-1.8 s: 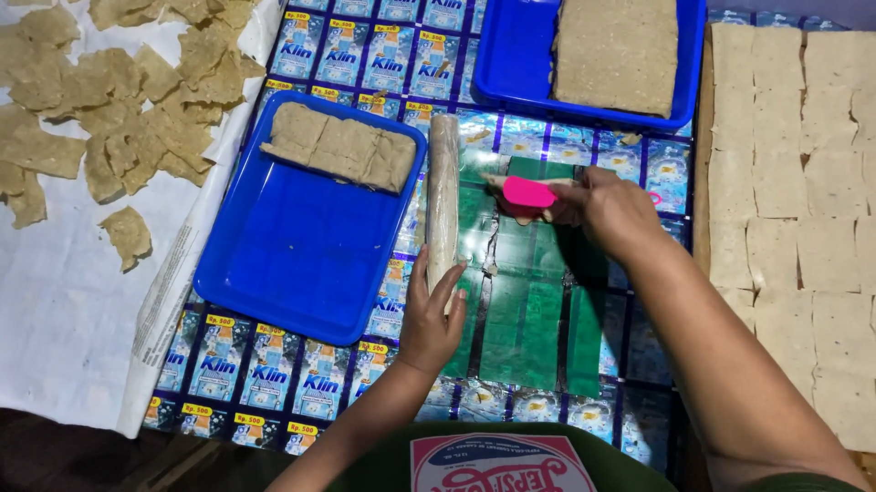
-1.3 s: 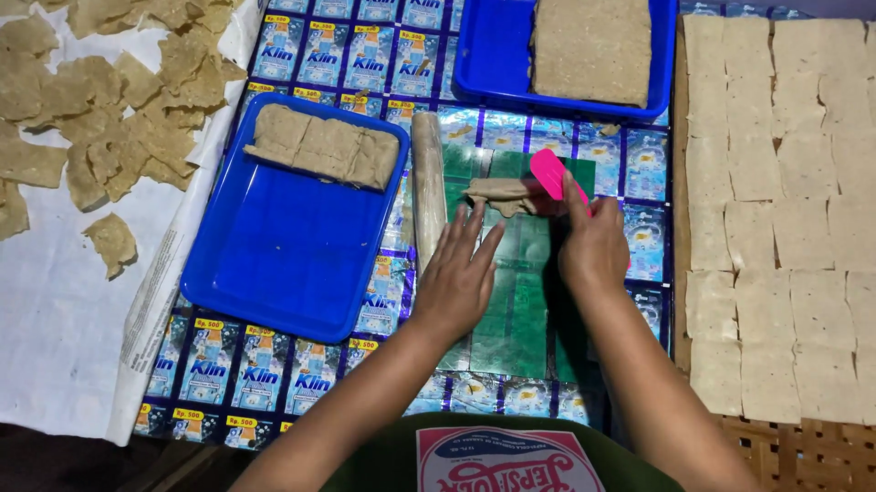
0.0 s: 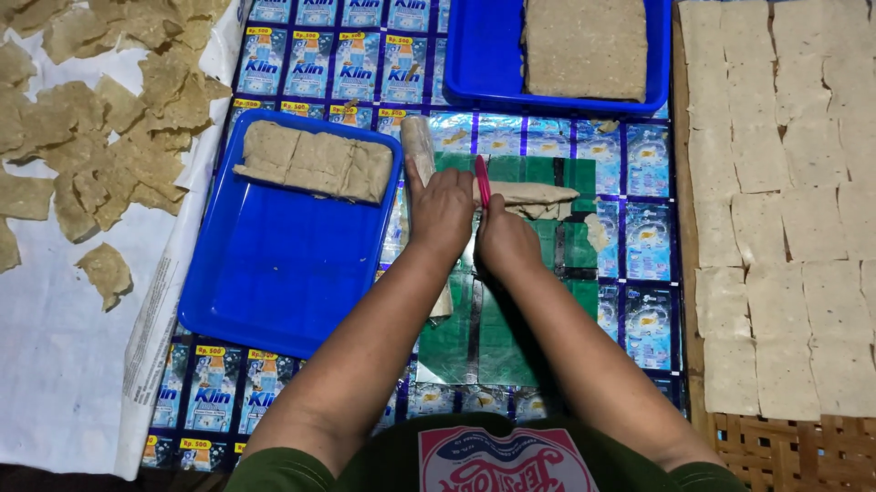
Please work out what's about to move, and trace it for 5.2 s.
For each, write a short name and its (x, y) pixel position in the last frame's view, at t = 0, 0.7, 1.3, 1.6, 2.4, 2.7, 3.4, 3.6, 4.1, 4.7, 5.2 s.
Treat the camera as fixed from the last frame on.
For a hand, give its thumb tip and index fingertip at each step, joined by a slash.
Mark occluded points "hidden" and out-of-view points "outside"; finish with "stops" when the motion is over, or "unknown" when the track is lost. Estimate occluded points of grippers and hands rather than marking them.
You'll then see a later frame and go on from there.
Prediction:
plastic-wrapped rolling pin: (426, 216) (426, 216) (418, 226) (470, 298) (510, 196) (505, 200) (502, 215) (503, 216) (504, 238) (509, 278) (499, 241)
pink plastic spatula: (485, 195) (564, 211) (617, 229) (629, 237) hidden hidden (621, 233) stops
small lump of dough: (527, 198) (508, 219) stops
left hand: (473, 201)/(464, 180) (456, 193)/(457, 156) (428, 278)/(389, 224) (434, 347)/(444, 290) (492, 158)/(467, 172) (484, 159)/(466, 177) (464, 176)/(460, 143) (463, 184)/(465, 144) (471, 221)/(464, 181) (474, 299)/(469, 257) (474, 216)/(466, 184)
right hand: (486, 215)/(493, 214) (561, 229)/(569, 233) (610, 247)/(619, 255) (614, 250)/(622, 245) (558, 158)/(571, 176) (553, 166)/(567, 189) (552, 181)/(552, 141) (548, 186)/(555, 153) (541, 224)/(559, 184) (548, 300)/(566, 257) (533, 224)/(560, 190)

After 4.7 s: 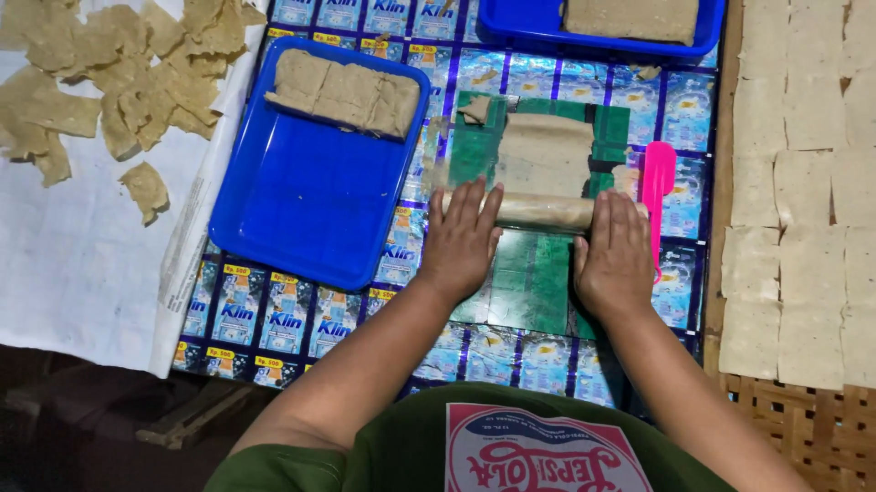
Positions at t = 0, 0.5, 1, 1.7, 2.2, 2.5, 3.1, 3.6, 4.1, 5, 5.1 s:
plastic-wrapped rolling pin: (538, 212) (532, 178) (531, 137) (540, 178) (540, 215) (518, 217) (530, 168) (533, 160) (526, 198) (474, 159) (480, 164)
pink plastic spatula: (657, 195) (657, 195) (657, 195) (657, 195) (657, 195) (657, 195) (657, 195) (657, 195) (657, 195) (677, 194) (666, 204)
left hand: (500, 231)/(499, 188) (508, 148)/(503, 114) (504, 65)/(483, 23) (508, 173)/(499, 132) (495, 234)/(499, 194) (504, 215)/(500, 177) (521, 127)/(512, 93) (503, 114)/(494, 68) (499, 202)/(489, 158) (464, 231)/(433, 189) (461, 234)/(434, 191)
right hand: (576, 238)/(600, 192) (569, 161)/(602, 127) (576, 70)/(606, 33) (568, 173)/(602, 131) (587, 239)/(598, 193) (564, 255)/(575, 216) (583, 132)/(608, 100) (578, 107)/(600, 69) (567, 195)/(595, 152) (654, 207)/(686, 199) (653, 215)/(671, 216)

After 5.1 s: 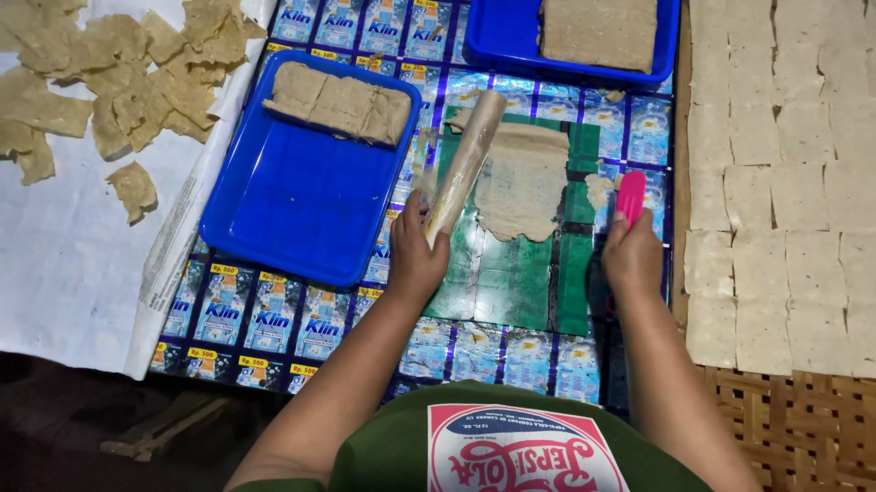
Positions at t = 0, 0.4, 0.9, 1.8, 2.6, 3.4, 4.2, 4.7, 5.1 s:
pink plastic spatula: (630, 209) (560, 256) (564, 238) (573, 168) (499, 250) (505, 172) (609, 181) (573, 169) (527, 160)
left hand: (446, 234)/(421, 193) (461, 248)/(474, 223) (463, 248)/(473, 210) (460, 245)/(470, 211) stops
right hand: (619, 218)/(634, 219) (560, 268)/(572, 266) (560, 249)/(574, 246) (568, 177)/(582, 174) (491, 266)/(503, 259) (493, 188)/(507, 181) (611, 184)/(616, 184) (575, 167)/(581, 169) (533, 164)/(535, 160)

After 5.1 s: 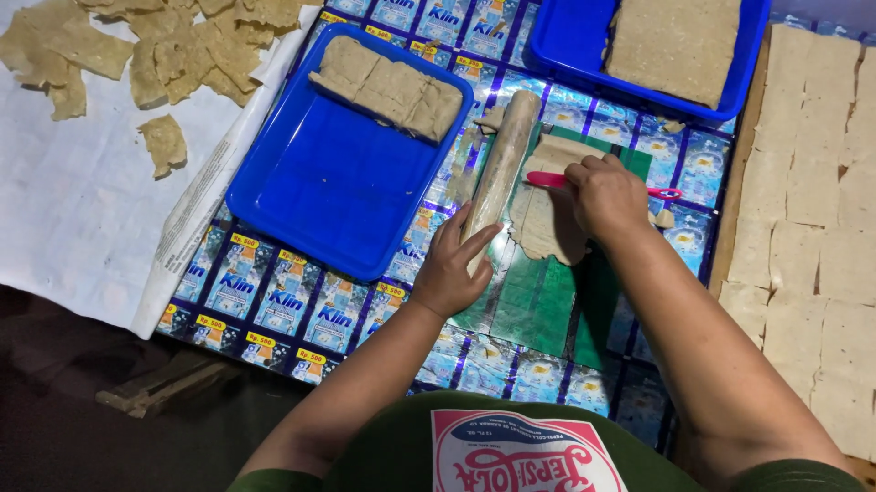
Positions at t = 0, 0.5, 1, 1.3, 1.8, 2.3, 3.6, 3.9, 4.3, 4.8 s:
pink plastic spatula: (565, 182) (642, 255) (597, 243) (559, 235) (605, 283) (551, 310) (609, 249) (609, 242) (607, 267) (616, 269)
thin square of dough: hidden hidden hidden hidden hidden hidden (585, 218) (579, 214) (533, 180) (628, 277)
left hand: (484, 258)/(502, 227) (484, 262)/(499, 226) (484, 260)/(501, 230) (484, 261)/(502, 231) (485, 262)/(502, 232) (484, 266)/(502, 235) (580, 265)/(573, 213) (571, 219)/(572, 209) (522, 169)/(519, 163) (609, 248)/(614, 249)
right hand: (574, 188)/(577, 185) (655, 268)/(652, 254) (608, 253)/(608, 248) (568, 248)/(568, 240) (601, 289)/(611, 305) (560, 326)/(551, 294) (607, 249)/(616, 249) (620, 255)/(612, 245) (613, 263)/(616, 244) (682, 285)/(635, 271)

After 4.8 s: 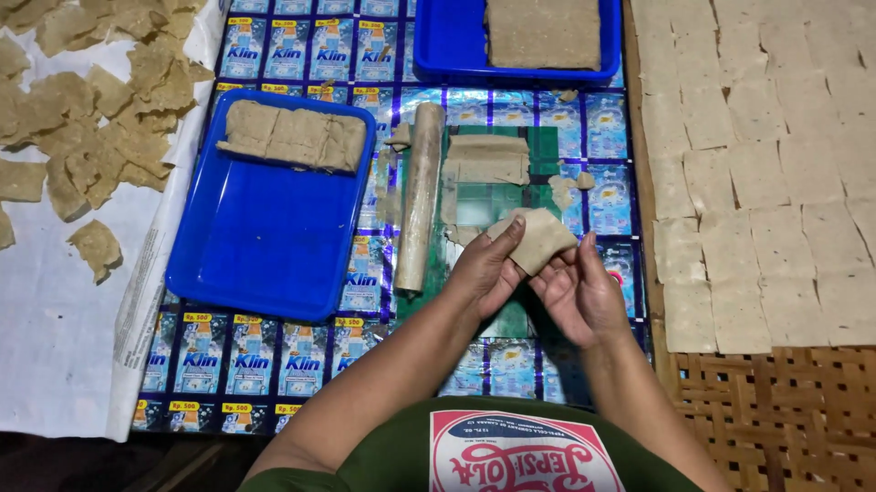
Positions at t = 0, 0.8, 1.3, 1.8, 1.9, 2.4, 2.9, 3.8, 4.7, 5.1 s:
plastic-wrapped rolling pin: (419, 197) (419, 197) (419, 197) (419, 197) (419, 197) (419, 197) (441, 185) (428, 185) (432, 181) (432, 177)
pink plastic spatula: (542, 237) (556, 237) (556, 237) (556, 237) (556, 237) (556, 237) (574, 234) (472, 192) (552, 172) (550, 158)
thin square of dough: (534, 239) (828, 338) outside outside outside outside hidden hidden hidden hidden
left hand: (519, 219)/(527, 219) (755, 331)/(735, 325) (642, 339)/(650, 320) (653, 340)/(659, 319) (653, 341)/(659, 319) (654, 337)/(663, 329) (452, 267)/(460, 242) (436, 258)/(443, 233) stops
right hand: (594, 234)/(552, 234) (858, 354)/(854, 351) outside outside outside outside (586, 232)/(611, 253) (496, 224)/(477, 195) (548, 196)/(553, 178) (549, 185)/(558, 163)

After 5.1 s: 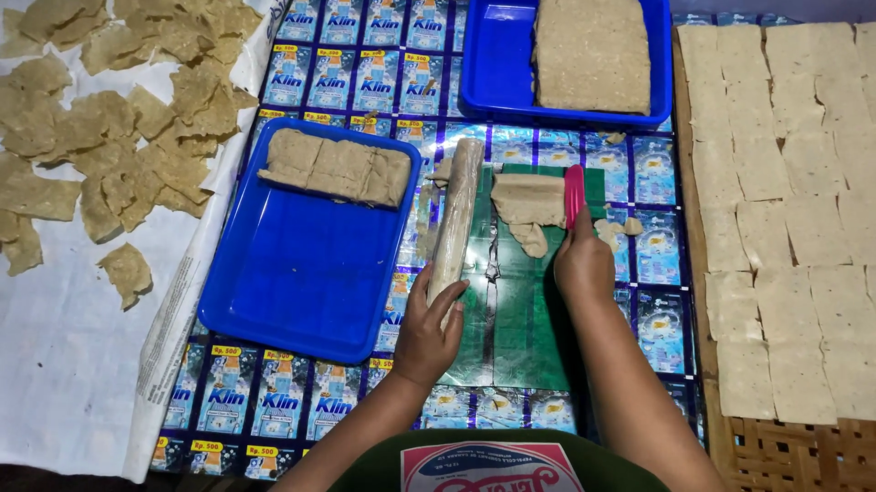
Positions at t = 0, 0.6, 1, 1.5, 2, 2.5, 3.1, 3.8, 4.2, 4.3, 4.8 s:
pink plastic spatula: (574, 209) (586, 223) (563, 214) (552, 209) (496, 236) (505, 206) (504, 237) (472, 203) (544, 195) (569, 224) (551, 229)
right hand: (571, 235)/(581, 213) (581, 246)/(590, 227) (561, 241)/(569, 212) (546, 246)/(555, 212) (503, 272)/(502, 242) (503, 246)/(520, 206) (511, 252)/(514, 235) (477, 234)/(487, 227) (541, 223)/(549, 194) (594, 254)/(585, 225) (565, 240)/(568, 233)

